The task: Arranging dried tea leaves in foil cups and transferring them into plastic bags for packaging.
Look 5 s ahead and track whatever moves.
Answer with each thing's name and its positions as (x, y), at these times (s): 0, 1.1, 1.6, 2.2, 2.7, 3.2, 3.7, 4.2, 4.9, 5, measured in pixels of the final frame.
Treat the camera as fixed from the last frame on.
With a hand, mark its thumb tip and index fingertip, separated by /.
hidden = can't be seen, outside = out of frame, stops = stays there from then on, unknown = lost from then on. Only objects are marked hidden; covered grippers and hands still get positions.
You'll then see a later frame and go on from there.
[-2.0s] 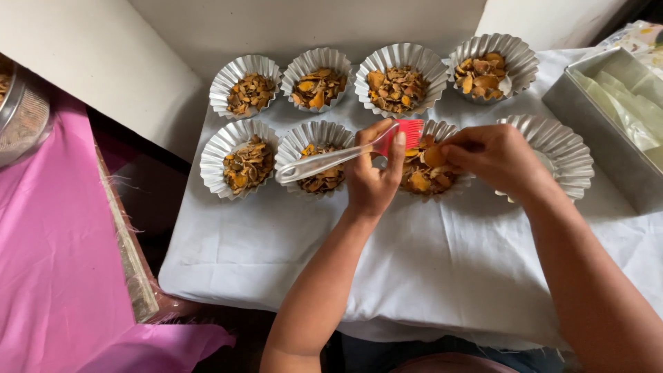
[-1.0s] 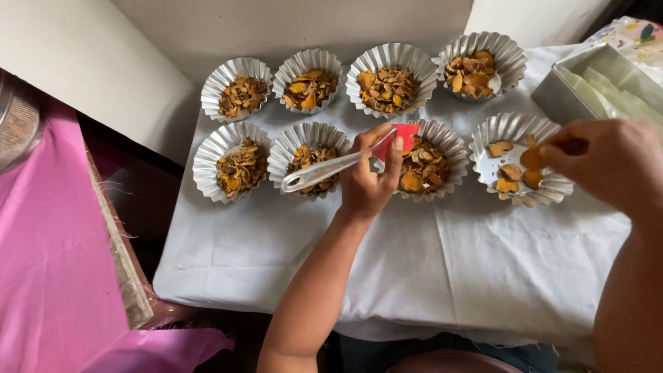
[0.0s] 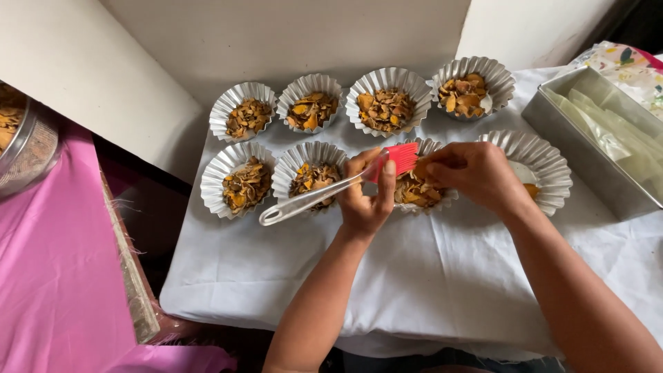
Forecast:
red silicone brush with clear handle: (342, 185) (358, 171) (363, 169) (360, 169) (364, 170) (361, 169) (360, 162) (359, 168) (350, 169) (351, 168)
pinch of dried slices: hidden hidden hidden hidden hidden (420, 170) (431, 158) (491, 162) hidden hidden
left hand: (392, 166)/(380, 154) (397, 159)/(389, 147) (404, 162)/(394, 147) (399, 160)/(392, 147) (404, 160)/(396, 147) (402, 158)/(394, 144) (399, 159)/(393, 150) (402, 164)/(395, 150) (393, 152)/(380, 140) (393, 151)/(381, 139)
right hand: (428, 172)/(426, 164) (420, 177)/(422, 174) (440, 154)/(435, 149) (502, 160)/(515, 175) (425, 191)/(430, 183) (421, 185)/(420, 173) (425, 165)/(431, 155) (496, 168)/(491, 162) (399, 188)/(405, 186) (400, 185)/(408, 183)

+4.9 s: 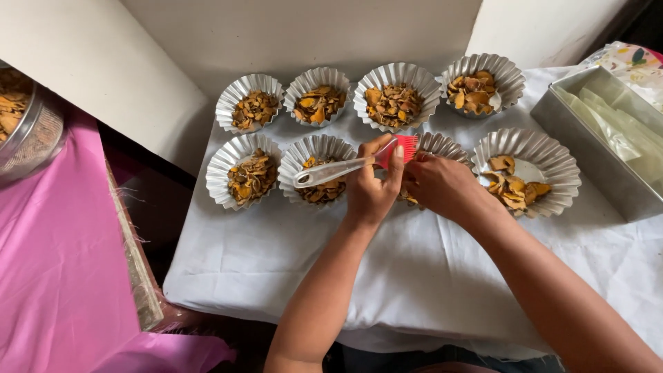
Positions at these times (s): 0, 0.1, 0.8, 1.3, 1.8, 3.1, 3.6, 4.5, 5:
red silicone brush with clear handle: (357, 164) (358, 163) (355, 157) (359, 163) (359, 158) (344, 159) (357, 159) (348, 158) (348, 161)
left hand: (401, 148)/(389, 136) (402, 147)/(390, 134) (400, 154)/(391, 142) (402, 151)/(391, 139) (406, 155)/(396, 143) (391, 148)/(378, 136) (410, 158)/(400, 147) (393, 148)/(382, 137) (397, 152)/(387, 139)
right hand: (405, 185)/(412, 183) (406, 182)/(414, 180) (503, 169)/(509, 159) (428, 174)/(430, 169) (437, 159)/(437, 151) (417, 186)/(421, 180) (439, 164)/(439, 157) (410, 180)/(409, 169) (432, 161)/(431, 156)

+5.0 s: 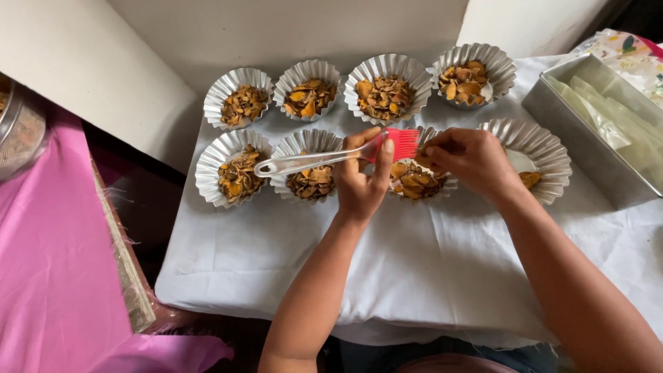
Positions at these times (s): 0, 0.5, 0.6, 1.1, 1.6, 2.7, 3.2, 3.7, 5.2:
red silicone brush with clear handle: (340, 155) (366, 167) (350, 167) (344, 164) (346, 166) (353, 163) (357, 165) (362, 153) (346, 158)
left hand: (390, 145)/(379, 132) (408, 156)/(400, 140) (399, 154)/(392, 137) (395, 147)/(386, 134) (400, 152)/(391, 140) (397, 151)/(388, 136) (400, 150)/(392, 135) (402, 151)/(395, 139) (390, 142)/(379, 129)
right hand: (425, 154)/(424, 148) (451, 143)/(453, 136) (492, 140)/(492, 136) (427, 180)/(428, 168) (428, 169)/(427, 161) (454, 165)/(455, 144) (415, 177)/(423, 177) (430, 151)/(424, 142) (412, 189)/(411, 177)

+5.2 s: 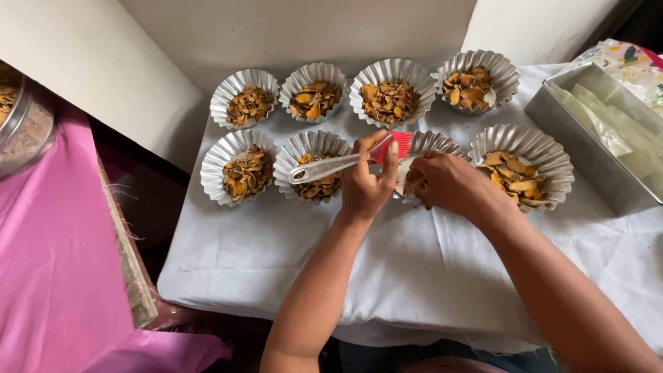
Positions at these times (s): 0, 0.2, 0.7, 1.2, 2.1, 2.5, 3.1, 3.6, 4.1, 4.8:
red silicone brush with clear handle: (352, 160) (349, 159) (341, 160) (350, 158) (350, 159) (346, 163) (357, 158) (394, 153) (357, 150) (337, 147)
pinch of dried slices: hidden (426, 165) (434, 156) (514, 155) hidden hidden hidden hidden hidden hidden
left hand: (396, 145)/(385, 132) (395, 146)/(384, 133) (389, 149)/(378, 138) (396, 151)/(387, 137) (396, 147)/(384, 135) (402, 151)/(390, 138) (405, 154)/(398, 141) (427, 173)/(425, 163) (400, 146)/(396, 138) (382, 139)/(371, 131)
right hand: (416, 192)/(415, 180) (420, 177)/(420, 162) (446, 146)/(431, 142) (508, 167)/(509, 153) (420, 181)/(430, 181) (426, 152)/(428, 145) (486, 148)/(483, 139) (499, 145)/(492, 144) (434, 171)/(430, 164) (411, 171)/(410, 161)

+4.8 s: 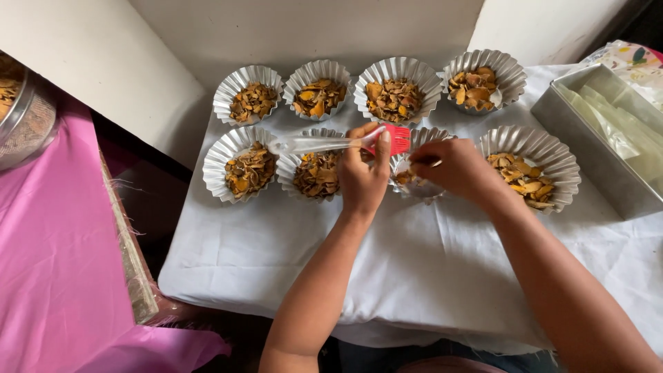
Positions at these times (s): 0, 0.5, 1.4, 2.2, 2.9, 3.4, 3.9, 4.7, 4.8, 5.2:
red silicone brush with clear handle: (342, 143) (347, 147) (402, 158) (414, 162) (361, 147) (344, 144) (345, 144) (347, 141) stops
pinch of dried slices: hidden hidden hidden hidden hidden hidden hidden (448, 127) (477, 123) hidden
left hand: (387, 136)/(376, 128) (396, 142)/(385, 133) (432, 166)/(430, 152) (432, 167)/(427, 157) (395, 140)/(392, 131) (384, 131)/(377, 123) (386, 132)/(379, 122) (389, 135)/(386, 126) (385, 134)/(382, 124) (383, 132)/(379, 123)
right hand: (415, 170)/(414, 159) (446, 142)/(446, 133) (461, 165)/(461, 158) (459, 166)/(462, 167) (449, 161)/(450, 150) (392, 178)/(403, 169) (388, 173)/(396, 171) (445, 136)/(446, 131) (469, 140)/(471, 135) (506, 156)/(498, 149)

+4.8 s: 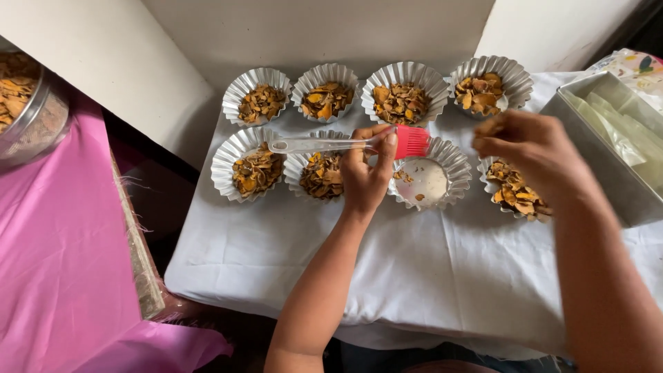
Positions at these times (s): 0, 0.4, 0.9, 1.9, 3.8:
red silicone brush with clear handle: (350, 144) (350, 143) (345, 144) (302, 150) (228, 98)
fluted metal cup: (429, 173) (429, 173) (429, 167) (430, 169) (625, 269)
left hand: (391, 139)/(389, 130) (390, 138)/(386, 128) (387, 130)/(380, 123) (329, 127)/(322, 109) (231, 131)/(231, 127)
right hand: (475, 147)/(477, 142) (511, 164)/(504, 156) (419, 205)/(423, 193) (414, 220)/(410, 199) (613, 294)/(628, 261)

